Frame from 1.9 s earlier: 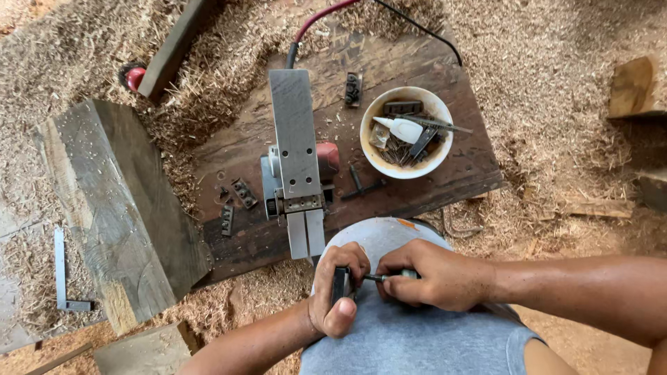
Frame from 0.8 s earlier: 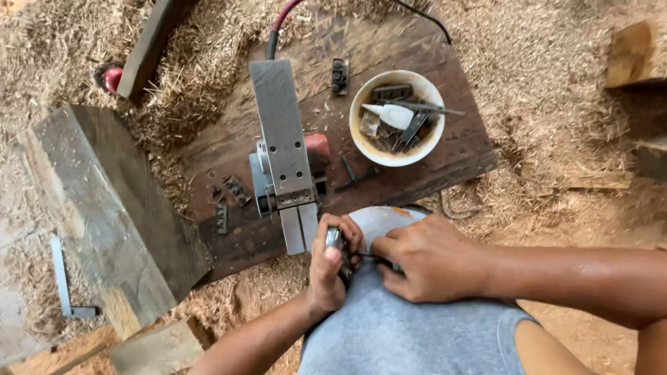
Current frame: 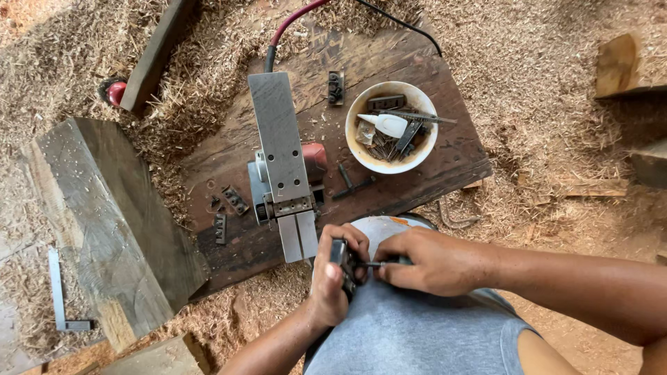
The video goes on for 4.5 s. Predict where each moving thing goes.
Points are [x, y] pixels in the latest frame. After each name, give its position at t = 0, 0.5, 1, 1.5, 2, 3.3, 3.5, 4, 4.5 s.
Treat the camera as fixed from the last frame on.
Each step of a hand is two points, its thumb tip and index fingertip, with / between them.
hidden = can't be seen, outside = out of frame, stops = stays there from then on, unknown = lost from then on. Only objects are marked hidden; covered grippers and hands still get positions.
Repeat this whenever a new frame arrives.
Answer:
black blade-holder block: [340, 264] [343, 285] [341, 281] [337, 264] [332, 259] [327, 206] [327, 203] [340, 181] [354, 165]
screwdriver with dark green handle: [390, 262] [389, 285] [385, 283] [367, 268] [374, 262] [433, 189] [413, 169] [405, 129] [390, 164]
white bowl of small parts and glue bottle: [391, 127] [391, 127] [391, 127] [391, 127] [391, 127] [391, 127] [392, 121] [393, 46] [393, 46]
slotted metal planer blade plate: [349, 267] [348, 268] [347, 270] [345, 271] [338, 254] [331, 206] [331, 203] [343, 179] [360, 162]
left hand: [333, 263]/[353, 244] [356, 294]/[360, 271] [353, 292]/[356, 274] [332, 251]/[349, 246] [317, 232]/[339, 233] [315, 176]/[332, 189] [315, 175]/[332, 188] [332, 153]/[346, 166] [348, 136]/[366, 142]
right hand: [383, 275]/[383, 271] [384, 294]/[384, 295] [385, 294]/[388, 291] [383, 285]/[389, 271] [368, 282]/[357, 241] [421, 164]/[424, 170] [416, 150]/[408, 161] [397, 104]/[396, 128] [379, 166]/[384, 166]

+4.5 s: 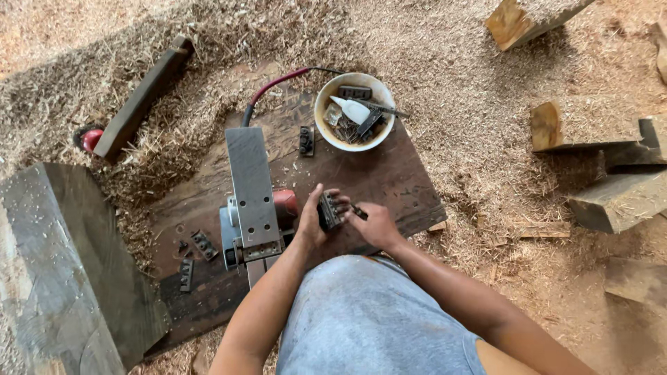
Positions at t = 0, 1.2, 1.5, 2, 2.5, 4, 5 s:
screwdriver with dark green handle: [359, 211] [350, 205] [349, 204] [350, 185] [343, 189] [343, 181] [346, 182]
left hand: [318, 186]/[335, 191] [325, 193]/[335, 188] [324, 193]/[334, 187] [323, 193]/[329, 189] [324, 194]/[333, 187] [331, 189]/[336, 183] [333, 189]/[338, 181]
right hand: [348, 214]/[353, 214] [340, 210]/[344, 204] [339, 209]/[343, 204] [343, 188]/[344, 180] [335, 194]/[340, 193] [335, 186]/[340, 184] [338, 184]/[344, 183]

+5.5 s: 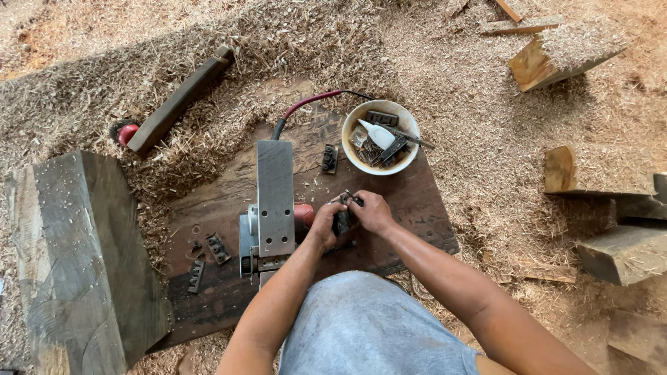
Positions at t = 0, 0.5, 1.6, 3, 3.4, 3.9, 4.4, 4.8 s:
black blade-holder block: [340, 222] [340, 222] [340, 226] [339, 227] [333, 208] [331, 228] [199, 289] [228, 282]
screwdriver with dark green handle: [356, 200] [356, 200] [357, 200] [365, 199] [366, 203] [367, 197] [393, 218] [402, 218]
slotted metal planer blade plate: [344, 220] [344, 220] [344, 223] [343, 223] [342, 201] [340, 246] [195, 289] [222, 293]
thin dark metal strip with screws: hidden hidden hidden [340, 204] [349, 201] [360, 198] [363, 208] [363, 208]
left hand: [344, 207]/[350, 197] [343, 207]/[348, 199] [348, 214]/[353, 204] [344, 216]/[345, 207] [342, 212]/[338, 199] [345, 230]/[342, 221] [216, 285]/[202, 276] [234, 286]/[224, 276]
right hand: [349, 202]/[354, 202] [349, 201]/[353, 199] [350, 204]/[354, 204] [358, 203]/[363, 197] [353, 207]/[357, 206] [364, 201]/[371, 194] [383, 220]/[387, 209] [380, 217]/[383, 209]

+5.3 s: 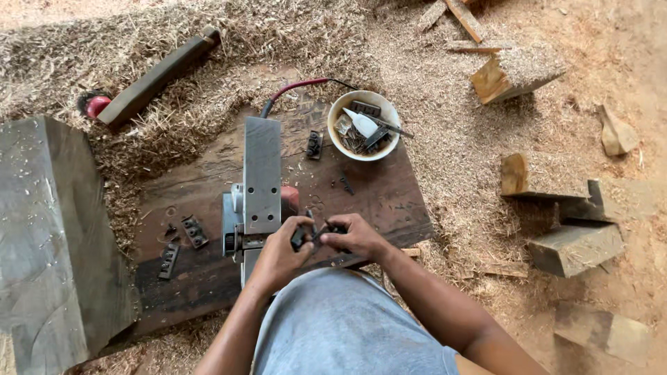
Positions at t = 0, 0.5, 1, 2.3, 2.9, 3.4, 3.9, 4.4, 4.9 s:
black blade-holder block: [299, 236] [207, 254] [156, 270] [240, 258] [266, 261] [263, 269] [261, 267] [259, 265] [264, 271]
screwdriver with dark green handle: [336, 229] [371, 167] [380, 215] [301, 225] [299, 262] [289, 266] [311, 245] [325, 257] [326, 280]
slotted metal planer blade plate: [314, 231] [360, 139] [342, 134] stops
slotted metal planer blade plate: [168, 260] [168, 260] [168, 260] [276, 230] [277, 245] [278, 251] [275, 250] [274, 250] [282, 260]
left hand: [312, 244]/[310, 222] [223, 248]/[213, 235] [164, 268]/[146, 262] [203, 244]/[233, 221] [227, 232]/[265, 228] [224, 236]/[270, 213] [222, 240]/[263, 237] [223, 248]/[262, 244] [239, 260]/[275, 253]
right hand: [322, 239]/[323, 238] [369, 145]/[367, 147] [370, 199]/[368, 198] [287, 244]/[283, 238] [291, 283]/[277, 252] [289, 282]/[279, 258] [295, 270]/[285, 237] [322, 274]/[312, 261] [315, 270]/[306, 275]

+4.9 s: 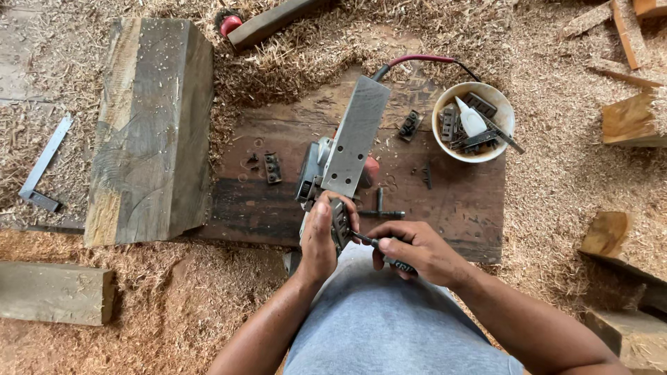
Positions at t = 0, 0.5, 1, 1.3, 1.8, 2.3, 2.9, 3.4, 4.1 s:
black blade-holder block: [337, 223] [341, 225] [349, 248] [354, 280] [350, 291] [349, 288] [341, 257] [351, 262] [352, 263]
screwdriver with dark green handle: [388, 255] [386, 255] [395, 272] [404, 289] [402, 297] [399, 297] [399, 270] [401, 286] [400, 287]
slotted metal planer blade plate: [342, 222] [346, 227] hidden hidden hidden hidden [333, 268] [337, 286] [338, 290]
left hand: [320, 203]/[349, 210] [335, 213]/[356, 214] [360, 265]/[367, 241] [365, 301]/[370, 267] [365, 313]/[369, 279] [365, 295]/[369, 269] [334, 228]/[354, 236] [354, 249]/[365, 249] [358, 258]/[366, 255]
right hand: [382, 241]/[368, 244] [383, 244]/[368, 246] [385, 276]/[374, 270] [392, 304]/[382, 307] [394, 307]/[383, 305] [391, 305]/[386, 296] [388, 284]/[386, 270] [388, 272]/[373, 285] [389, 274]/[372, 285]

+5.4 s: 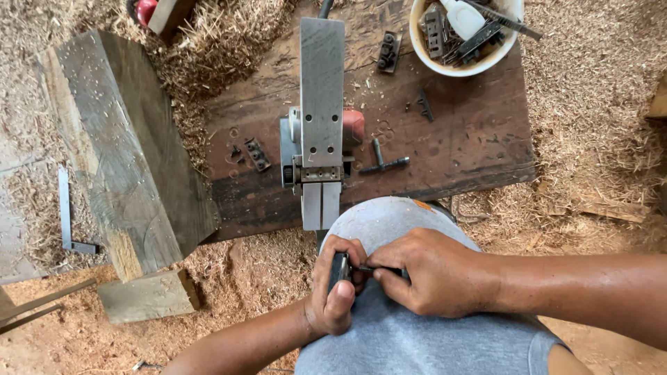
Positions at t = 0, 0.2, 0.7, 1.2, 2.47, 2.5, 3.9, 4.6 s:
black blade-holder block: [339, 271] [339, 271] [343, 257] [337, 261] [237, 228] [237, 226] [254, 188] [254, 178]
screwdriver with dark green handle: [389, 271] [389, 272] [372, 257] [381, 251] [246, 206] [244, 206] [263, 168] [261, 147]
slotted metal planer blade plate: [348, 270] [349, 270] [352, 264] [344, 259] [239, 225] [239, 223] [257, 185] [255, 174]
left hand: [348, 285]/[355, 261] [349, 284]/[355, 262] [348, 260]/[360, 250] [323, 234]/[347, 234] [220, 203]/[240, 211] [220, 201]/[240, 209] [239, 167]/[255, 172] [235, 157]/[253, 164]
right hand: [380, 282]/[370, 280] [381, 283]/[381, 281] [385, 277]/[393, 270] [374, 260]/[364, 234] [237, 214]/[240, 188] [234, 214]/[235, 186] [254, 162]/[269, 156] [252, 155]/[261, 146]

